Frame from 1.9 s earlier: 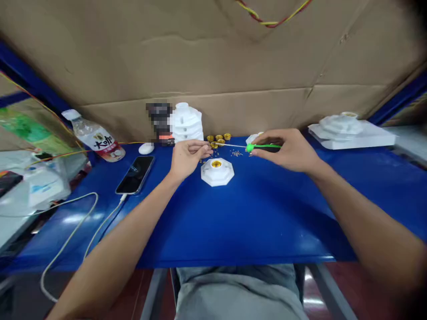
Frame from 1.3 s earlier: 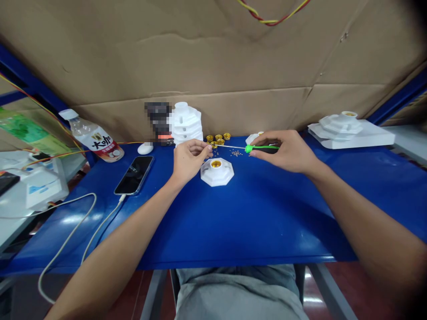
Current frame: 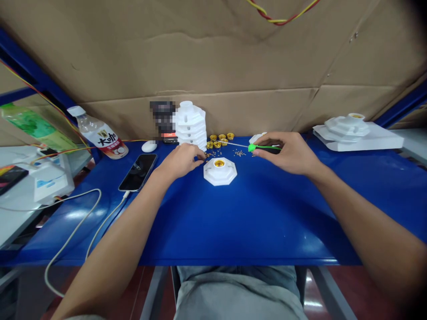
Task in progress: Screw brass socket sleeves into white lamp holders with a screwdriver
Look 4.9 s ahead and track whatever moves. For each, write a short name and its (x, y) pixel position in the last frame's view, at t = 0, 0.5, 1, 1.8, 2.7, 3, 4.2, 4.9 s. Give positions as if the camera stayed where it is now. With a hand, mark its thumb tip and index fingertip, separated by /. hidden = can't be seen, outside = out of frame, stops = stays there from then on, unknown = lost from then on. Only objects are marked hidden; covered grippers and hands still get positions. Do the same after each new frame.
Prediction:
green and black screwdriver: (256, 148) (251, 149) (231, 161) (245, 156) (246, 162) (247, 158) (244, 157) (248, 157)
white octagonal lamp holder with brass sleeve: (220, 171) (220, 171) (218, 172) (229, 159) (233, 152) (231, 151) (225, 153) (231, 153)
left hand: (201, 162)/(207, 162) (199, 165)/(206, 167) (198, 168)/(205, 166) (226, 158)/(228, 154) (230, 157)/(226, 149) (228, 157)/(227, 149) (227, 152)/(224, 149) (231, 155)/(224, 149)
right hand: (253, 153)/(253, 147) (249, 153)/(246, 149) (223, 172)/(223, 165) (233, 158)/(242, 159) (240, 157)/(240, 156) (239, 154)/(242, 157) (231, 161)/(237, 162) (237, 151)/(240, 156)

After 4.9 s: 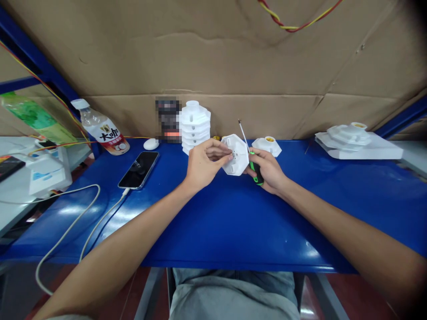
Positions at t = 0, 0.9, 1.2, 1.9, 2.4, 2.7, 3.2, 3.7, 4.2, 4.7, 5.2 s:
green and black screwdriver: (252, 160) (252, 158) (252, 157) (250, 158) (250, 159) (250, 158) (250, 159) (251, 159) (251, 157) (248, 158) (267, 135)
white octagonal lamp holder with brass sleeve: (235, 155) (235, 156) (234, 156) (233, 158) (233, 160) (232, 160) (232, 161) (232, 160) (231, 154) (225, 151) (220, 153)
left hand: (235, 157)/(228, 151) (232, 156)/(234, 154) (232, 157)/(230, 149) (232, 156)/(225, 146) (233, 159)/(224, 146) (233, 159)/(219, 144) (232, 161)/(221, 144) (233, 158)/(232, 156) (239, 152)/(235, 157) (228, 156)/(228, 157) (218, 153)/(219, 150)
right hand: (241, 153)/(243, 158) (241, 154)/(244, 158) (240, 154)/(243, 158) (239, 156)/(242, 161) (239, 157)/(241, 163) (239, 158)/(241, 163) (239, 159)/(240, 164) (240, 158)/(242, 164) (238, 157)/(242, 162) (238, 158)/(235, 158) (261, 142)/(266, 130)

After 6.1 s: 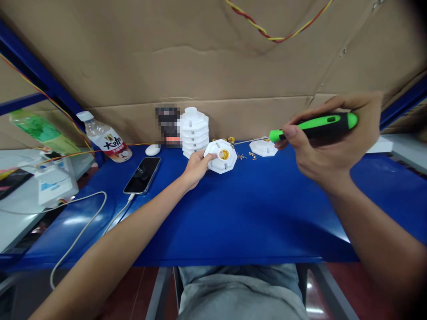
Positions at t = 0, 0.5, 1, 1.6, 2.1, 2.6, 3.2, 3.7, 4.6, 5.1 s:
green and black screwdriver: (286, 135) (274, 144) (274, 140) (256, 157) (252, 158) (250, 158) (248, 159) (248, 162) stops
right hand: (267, 140)/(315, 112) (280, 133)/(315, 128) (277, 144)/(309, 127) (252, 167)/(280, 146) (247, 169)/(273, 148) unknown

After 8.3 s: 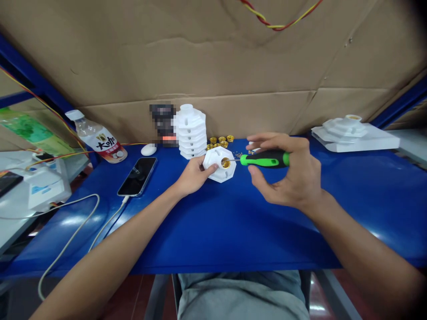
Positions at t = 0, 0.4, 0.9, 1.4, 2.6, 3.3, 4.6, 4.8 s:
green and black screwdriver: (248, 160) (246, 160) (248, 156) (247, 157) (243, 155) (239, 158) (235, 168) (235, 168)
left hand: (220, 165)/(220, 163) (220, 165)/(220, 164) (221, 166)/(220, 163) (220, 165)/(220, 163) (220, 165)/(220, 159) (221, 169)/(220, 161) (221, 174)/(222, 164) (221, 174)/(222, 164)
right hand: (247, 165)/(255, 149) (245, 165)/(254, 153) (250, 164)/(256, 150) (247, 162)/(251, 150) (251, 165)/(250, 169) (252, 158)/(256, 165) (226, 177)/(222, 164) (226, 175)/(222, 164)

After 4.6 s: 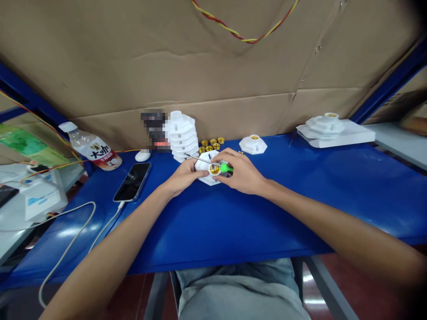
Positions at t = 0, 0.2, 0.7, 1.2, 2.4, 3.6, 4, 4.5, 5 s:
green and black screwdriver: (224, 168) (224, 168) (233, 163) (251, 147) (242, 154) (241, 154) (241, 153) (235, 151) (233, 170)
white octagonal lamp holder with brass sleeve: (209, 168) (209, 168) (214, 177) (219, 184) stops
left hand: (211, 174)/(212, 165) (211, 174)/(212, 165) (214, 176)/(214, 168) (215, 187)/(211, 174) (209, 168)/(208, 168) (198, 167)/(203, 161) (200, 168)/(203, 167) stops
right hand: (216, 177)/(211, 165) (215, 175)/(212, 165) (223, 169)/(220, 158) (250, 147)/(251, 145) (240, 156)/(242, 152) (241, 157)/(241, 153) (240, 155)/(244, 148) (235, 157)/(229, 148) (221, 183)/(223, 172)

